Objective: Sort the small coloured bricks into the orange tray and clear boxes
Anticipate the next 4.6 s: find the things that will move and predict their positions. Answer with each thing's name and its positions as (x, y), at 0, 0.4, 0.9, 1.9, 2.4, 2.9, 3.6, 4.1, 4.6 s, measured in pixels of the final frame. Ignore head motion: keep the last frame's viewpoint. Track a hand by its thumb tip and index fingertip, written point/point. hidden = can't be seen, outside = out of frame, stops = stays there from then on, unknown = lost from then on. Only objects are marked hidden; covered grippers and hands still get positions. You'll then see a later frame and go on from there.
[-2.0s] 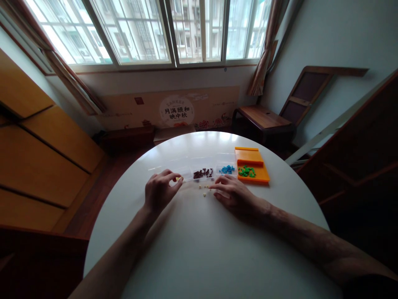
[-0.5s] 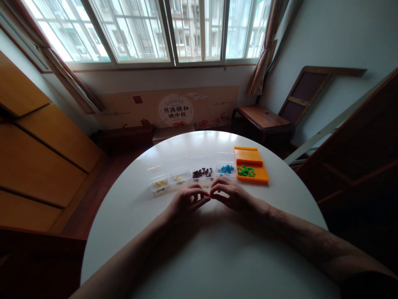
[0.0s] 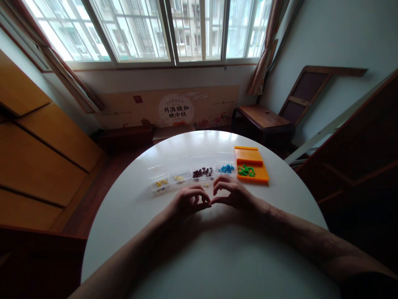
tiny yellow brick: (208, 187) (208, 187) (208, 187) (208, 187) (208, 187) (207, 195) hidden hidden hidden
left hand: (211, 207)/(210, 205) (211, 207)/(210, 205) (182, 177)/(183, 179) (209, 197)/(208, 195) (209, 199)/(209, 199) (205, 196)/(207, 198) (175, 175)/(175, 177) stops
right hand: (212, 205)/(215, 197) (212, 204)/(214, 196) (212, 203)/(202, 195) (212, 197)/(210, 197) (212, 200)/(213, 197) (212, 200)/(209, 194) (215, 197)/(208, 193) (214, 195)/(208, 192) (213, 193)/(208, 192)

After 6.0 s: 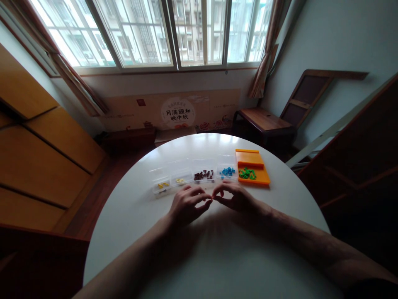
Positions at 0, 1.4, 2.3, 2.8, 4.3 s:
left hand: (210, 199)/(212, 200) (201, 191)/(203, 192) (192, 184)/(191, 186) (197, 188)/(198, 186) (198, 194)/(200, 191)

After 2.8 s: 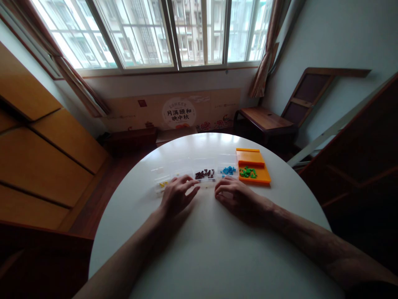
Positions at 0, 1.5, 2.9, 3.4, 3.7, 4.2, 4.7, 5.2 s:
orange lidded tray with green bricks: (252, 169) (252, 169) (252, 169) (252, 168) (255, 172) (262, 188) (264, 191) (249, 201)
left hand: (197, 186)/(198, 185) (199, 192)/(201, 189) (204, 204)/(208, 196) (204, 204)/(209, 195) (204, 204)/(208, 195) (219, 216)/(224, 200) (242, 230)/(251, 205) (228, 207)/(226, 204)
right hand: (218, 197)/(216, 199) (219, 195)/(217, 198) (256, 153)/(256, 141) (255, 165)/(253, 162) (259, 166)/(259, 167) (267, 184)/(268, 184) (271, 174)/(268, 167) (275, 185)/(271, 179)

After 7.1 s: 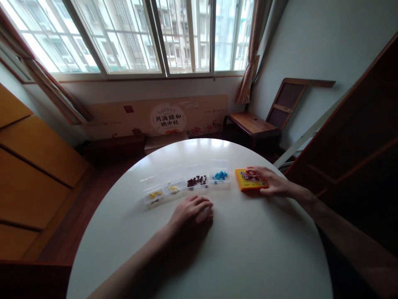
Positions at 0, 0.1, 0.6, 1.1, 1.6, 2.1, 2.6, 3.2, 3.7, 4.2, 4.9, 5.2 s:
clear box with blue bricks: (220, 176) (220, 176) (220, 176) (223, 185) (214, 206) (213, 203) (219, 206) (220, 203) (256, 175) (246, 174) (245, 172) (242, 172)
left hand: (210, 215)/(212, 208) (210, 215)/(212, 208) (209, 213)/(211, 207) (206, 207)/(205, 198) (210, 215)/(206, 194) (208, 213)/(205, 198) (204, 204)/(205, 196) (204, 206)/(205, 194) stops
right hand: (258, 189)/(247, 171) (258, 188)/(245, 170) (230, 175)/(229, 155) (224, 173)/(223, 174) (219, 207)/(210, 197) (220, 211)/(209, 204) (224, 222)/(215, 201) (223, 221)/(215, 189) (257, 186)/(249, 165) (246, 185)/(240, 164) (245, 184)/(238, 162) (243, 184)/(235, 163)

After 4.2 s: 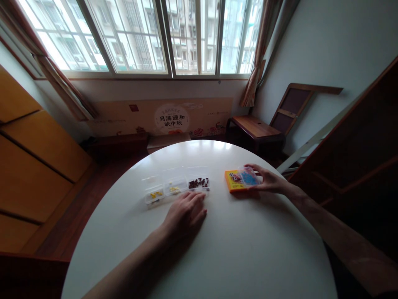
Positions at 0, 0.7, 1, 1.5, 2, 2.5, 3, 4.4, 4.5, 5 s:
clear box with dark brown bricks: (199, 184) (199, 184) (199, 184) (199, 184) (201, 186) (206, 197) (204, 198) (223, 181) (227, 177) (232, 177)
left hand: (204, 209)/(207, 197) (204, 210)/(207, 197) (204, 210)/(206, 198) (204, 209)/(207, 196) (204, 208)/(206, 192) (202, 203)/(202, 190) (201, 204)/(199, 198) (201, 209)/(203, 201) stops
right hand: (249, 189)/(244, 167) (249, 188)/(242, 165) (247, 188)/(239, 166) (248, 189)/(241, 162) (222, 189)/(218, 172) (213, 193)/(206, 185) (208, 207)/(204, 198) (223, 192)/(214, 170) (228, 188)/(218, 166) (231, 191)/(222, 167)

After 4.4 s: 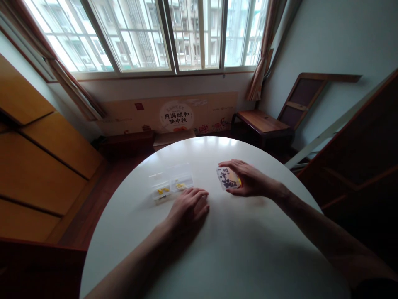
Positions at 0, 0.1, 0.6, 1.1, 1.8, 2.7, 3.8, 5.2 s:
clear box with dark brown bricks: (228, 179) (233, 174) (238, 174) stops
clear box with pale yellow bricks: (182, 184) (182, 184) (182, 184) (182, 184) (182, 184) (188, 182) (211, 196) (241, 166)
left hand: (207, 206)/(209, 198) (206, 206)/(208, 198) (206, 207)/(208, 198) (206, 207)/(208, 199) (205, 204)/(205, 199) (186, 190)/(189, 183) (203, 203)/(208, 195) (202, 204)/(205, 193)
right hand: (229, 189)/(219, 167) (233, 185)/(223, 163) (237, 188)/(227, 164) (240, 188)/(228, 165) (221, 207)/(212, 199) (216, 219)/(210, 213) (220, 201)/(214, 192) (249, 174)/(243, 159)

